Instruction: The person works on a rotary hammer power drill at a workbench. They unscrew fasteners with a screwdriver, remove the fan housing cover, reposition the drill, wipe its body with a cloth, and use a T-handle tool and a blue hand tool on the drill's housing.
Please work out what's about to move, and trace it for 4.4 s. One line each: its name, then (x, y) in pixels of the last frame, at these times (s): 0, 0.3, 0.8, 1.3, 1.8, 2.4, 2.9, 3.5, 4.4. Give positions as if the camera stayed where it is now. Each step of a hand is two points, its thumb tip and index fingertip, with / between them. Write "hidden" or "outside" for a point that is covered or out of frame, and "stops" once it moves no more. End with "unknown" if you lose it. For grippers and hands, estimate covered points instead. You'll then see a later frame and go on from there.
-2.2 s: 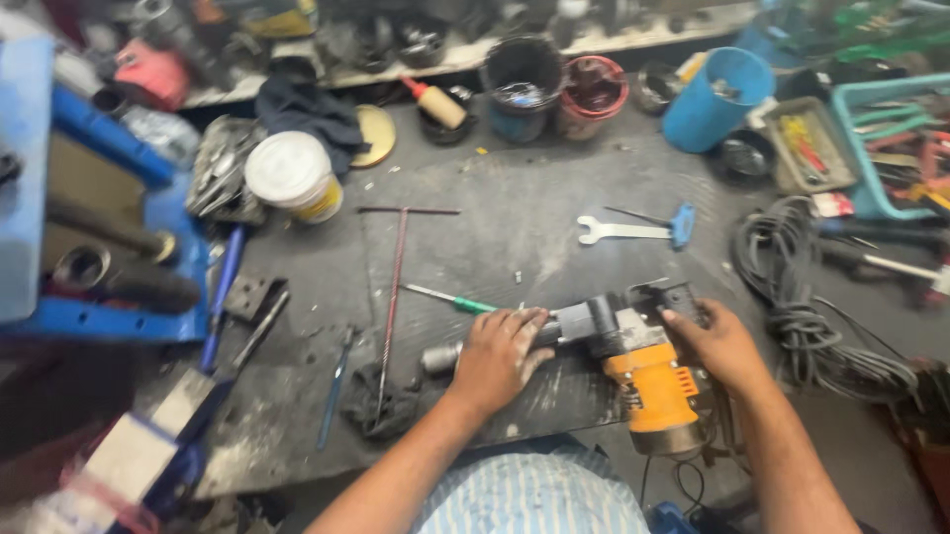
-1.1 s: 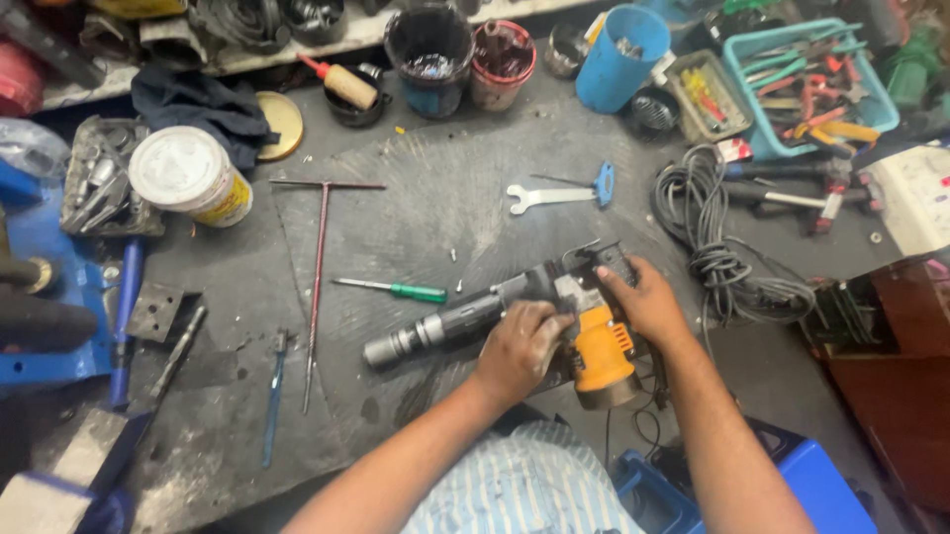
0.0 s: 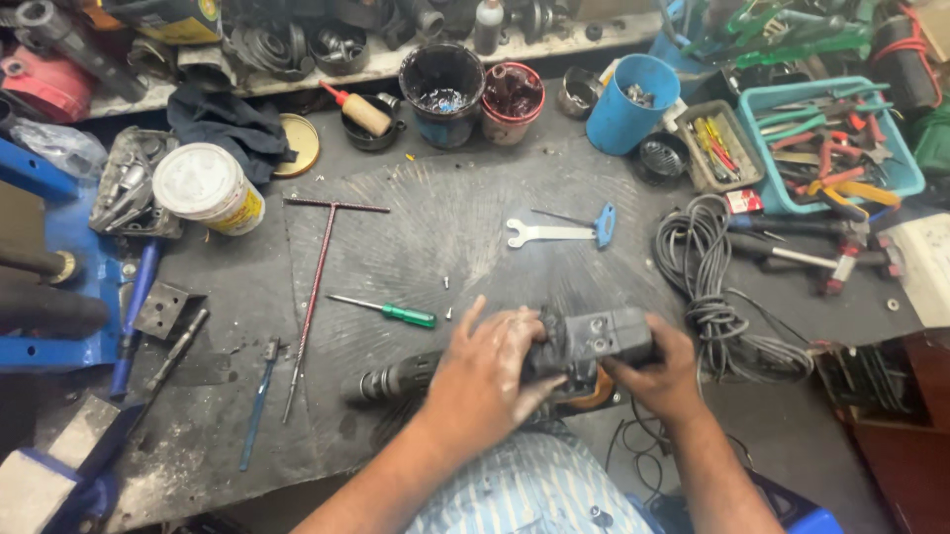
orange and black rotary hammer drill: (534, 363) (536, 379) (530, 380) (525, 381) (524, 396) (538, 397) (529, 394) (535, 395) (557, 390)
small silver screw: (448, 313) (448, 313) (448, 313) (448, 313) (448, 314) (606, 386) (608, 384) (614, 387) (592, 376)
small silver screw: (445, 282) (445, 282) (445, 282) (445, 282) (445, 282) (445, 282) (445, 282) (445, 282) (604, 393)
left hand: (553, 384)/(535, 329) (534, 403)/(548, 353) (463, 334)/(465, 305) (573, 423)/(578, 357) (441, 325)/(438, 309) (585, 402)/(587, 380) (591, 411)/(594, 389) (602, 406)/(609, 385) (595, 403)/(588, 390)
right hand: (604, 360)/(623, 323) (604, 395)/(618, 345) (575, 421)/(612, 347) (586, 427)/(605, 366) (591, 434)/(607, 378) (590, 430)/(608, 374) (590, 425)/(608, 348) (589, 426)/(610, 351) (590, 418)/(608, 362)

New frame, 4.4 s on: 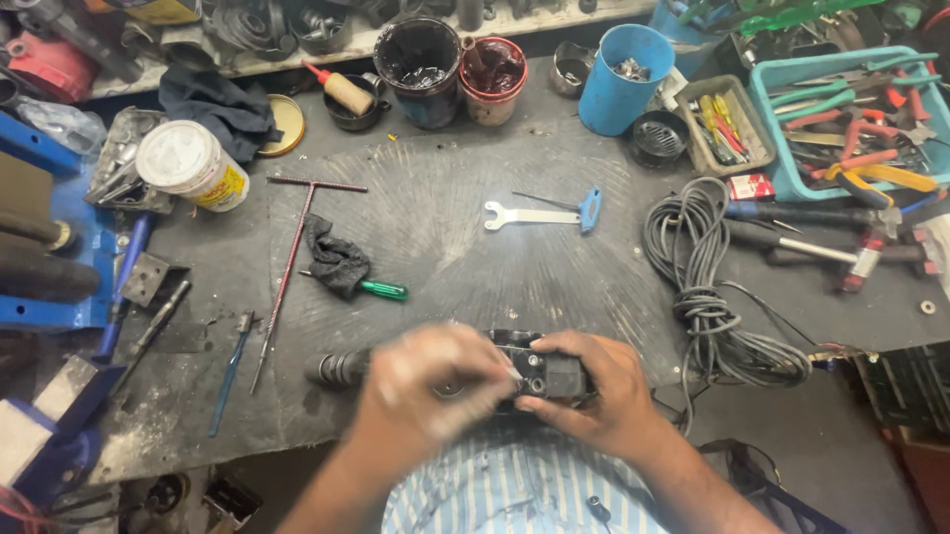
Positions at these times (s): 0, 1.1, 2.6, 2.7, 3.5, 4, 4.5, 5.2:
blue T-handle hex key: (579, 209) (580, 210) (388, 343) (407, 341) (442, 339) (428, 343) (426, 357) (406, 383)
small silver screw: (515, 374) hidden (530, 367) (532, 369) (533, 387) (529, 388) (531, 383) (533, 396)
left hand: (508, 384)/(498, 369) (544, 406)/(536, 382) (392, 353)/(376, 304) (413, 350)/(400, 308) (449, 409)/(421, 366) (428, 401)/(454, 284) (404, 394)/(496, 350) (395, 457)/(380, 378)
right hand: (522, 403)/(541, 344) (591, 223)/(595, 195) (522, 376)/(532, 336) (521, 378)/(534, 338) (522, 399)/(534, 354) (522, 403)/(532, 357) (524, 396)/(534, 350) (524, 410)/(537, 363)

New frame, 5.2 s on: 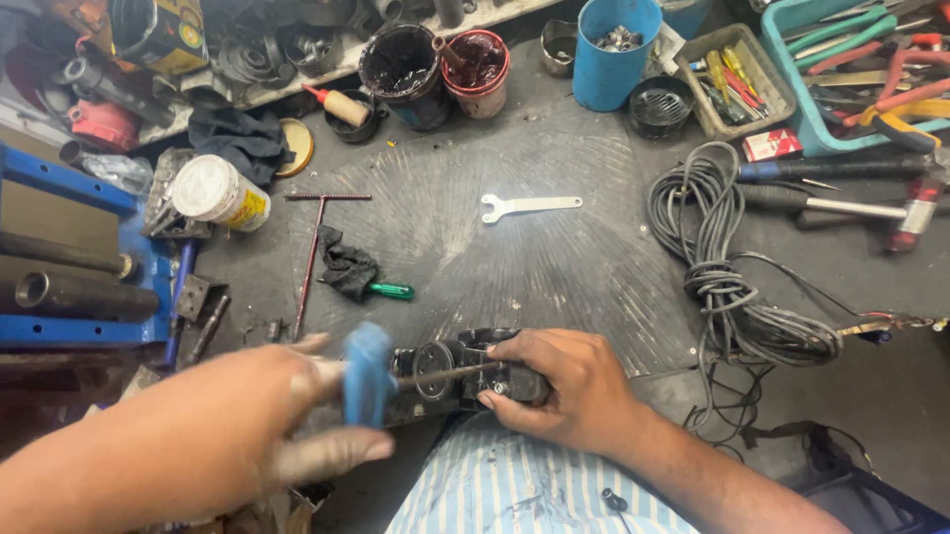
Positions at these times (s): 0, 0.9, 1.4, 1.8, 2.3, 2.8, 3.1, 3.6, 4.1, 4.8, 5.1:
orange and black rotary hammer drill: (453, 372) (454, 382) (452, 388) (456, 381) (452, 360) (451, 349) stops
blue T-handle hex key: (383, 380) (402, 411) (401, 397) (390, 397) (365, 343) (379, 310) (382, 316) (338, 353) (361, 360) (381, 372) (373, 340)
small silver screw: hidden hidden hidden hidden hidden hidden hidden (498, 351) (497, 335) stops
small silver screw: (500, 387) (498, 398) (499, 405) (499, 391) (498, 363) (499, 344) (498, 355) (497, 373) (498, 359) stops
left hand: (348, 448)/(348, 377) (370, 446)/(418, 381) (365, 412)/(429, 365) (434, 414)/(441, 401) (325, 396)/(384, 400) (406, 313)/(373, 248) (396, 317)/(367, 260) (341, 365)/(315, 315) (341, 395)/(340, 313) (396, 354)/(382, 314) (430, 384)/(328, 304)
right hand: (487, 401)/(497, 355) (488, 408)/(496, 365) (486, 416)/(496, 370) (489, 402)/(499, 356) (488, 372)/(499, 329) (485, 356)/(501, 310) (484, 367)/(500, 318) (484, 383)/(501, 336) (486, 369)/(500, 322) stops

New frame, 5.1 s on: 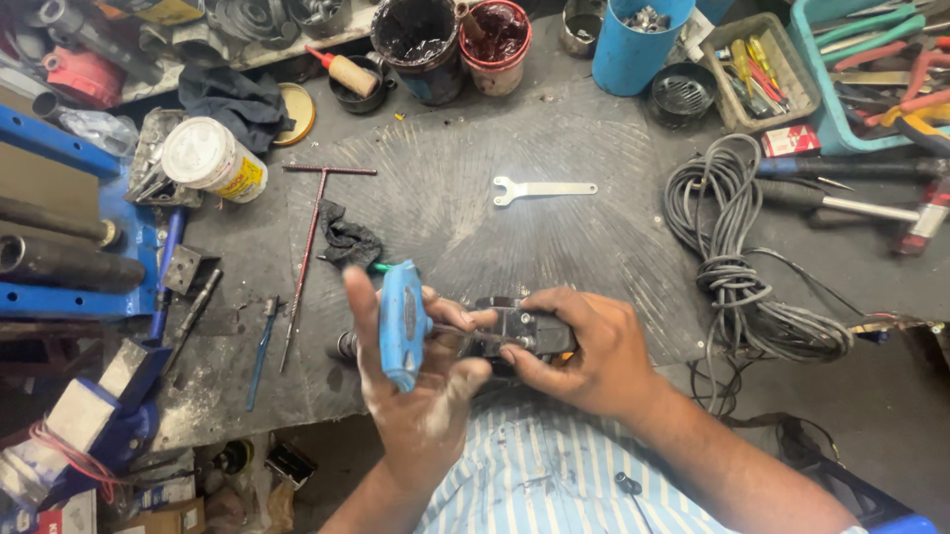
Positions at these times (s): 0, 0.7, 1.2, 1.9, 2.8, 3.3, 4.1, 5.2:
orange and black rotary hammer drill: (478, 337) (481, 347) (472, 339) (472, 335) (477, 341) (479, 350) (494, 307) (470, 336)
blue T-handle hex key: (411, 326) (405, 339) (408, 340) (414, 349) (416, 363) (415, 341) (478, 235) (288, 157)
small silver screw: (525, 319) (525, 321) (525, 322) (525, 319) (526, 336) (526, 342) (527, 265) (558, 327)
small silver screw: (527, 343) (527, 345) (527, 347) (526, 342) (524, 359) (526, 366) (530, 285) (556, 350)
left hand: (472, 375)/(364, 286) (478, 336)/(468, 289) (456, 345)/(387, 285) (397, 348)/(451, 305) (402, 422)/(476, 343) (437, 427)/(465, 362) (457, 291)/(438, 216) (235, 174)/(198, 139)
right hand: (510, 353)/(528, 306) (510, 359)/(524, 309) (510, 358)/(527, 309) (510, 355)/(526, 309) (509, 378)/(529, 322) (500, 386)/(530, 332) (499, 293)/(542, 255) (542, 339)/(576, 305)

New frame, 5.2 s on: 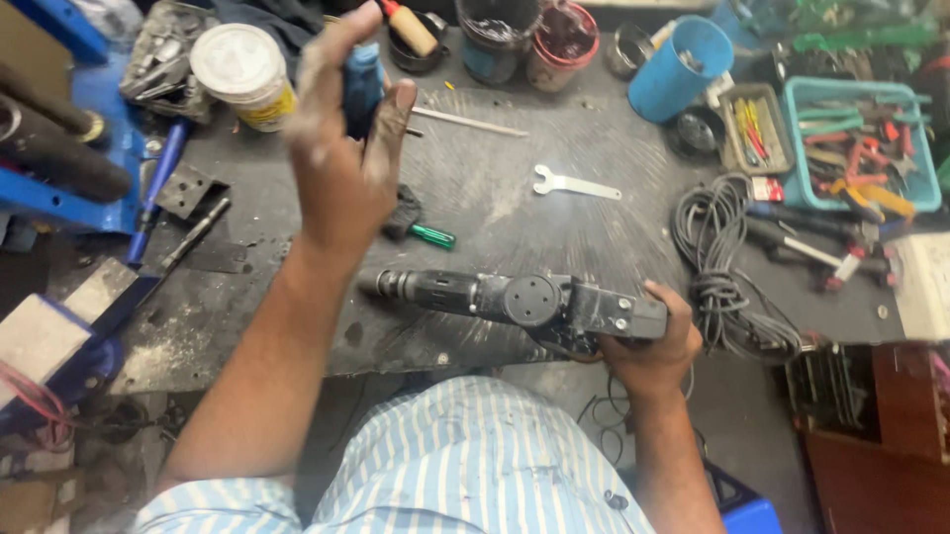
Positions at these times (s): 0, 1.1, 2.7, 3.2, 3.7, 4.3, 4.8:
orange and black rotary hammer drill: (531, 304) (539, 312) (544, 233) stops
long red T-handle wrench: hidden (351, 175) (897, 78) hidden hidden hidden hidden
flat silver spanner: (576, 185) (576, 185) (576, 185) (565, 183) (622, 168) (837, 130) hidden
left hand: (398, 99)/(370, 53) (332, 220)/(320, 209) (703, 171)/(702, 153) (615, 183)/(609, 179) (655, 181)/(663, 168) (751, 267)/(765, 250) (527, 299)/(530, 284)
right hand: (601, 314)/(651, 286) (607, 326)/(644, 318) outside unknown

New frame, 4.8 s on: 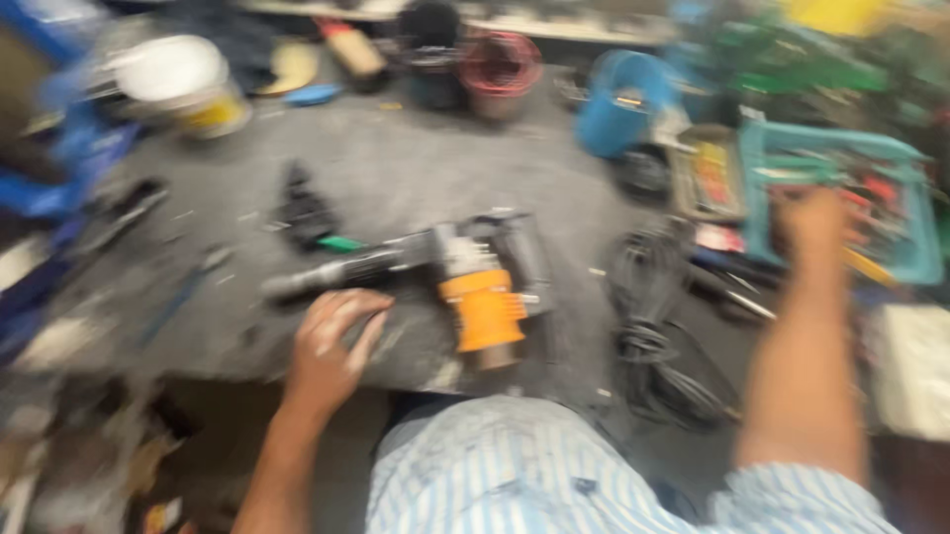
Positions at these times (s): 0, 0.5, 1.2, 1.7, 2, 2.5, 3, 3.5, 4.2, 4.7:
green-handled screwdriver: (328, 242) (328, 242) (317, 171) (380, 219) (393, 216) (425, 216) (466, 217) (655, 282) (815, 262) (828, 206)
yellow-handled pliers: (864, 264) (795, 245) (828, 253) (881, 244) outside (860, 216) (792, 192) stops
left hand: (381, 320)/(381, 305) (262, 257)/(272, 249) (324, 184)/(313, 164) (388, 215)/(370, 204) (406, 208)/(385, 200) (442, 210)/(421, 198) (494, 213)/(475, 190) (598, 307)/(649, 283) (480, 315)/(490, 297) (445, 336)/(452, 317)
right hand: (769, 187)/(783, 198) (737, 236)/(778, 226) (783, 240)/(851, 239) (881, 231)/(864, 247) outside (865, 204)/(847, 215) (827, 178)/(817, 183) (719, 296)/(658, 279) (814, 251)/(826, 243) (812, 209)/(836, 180)

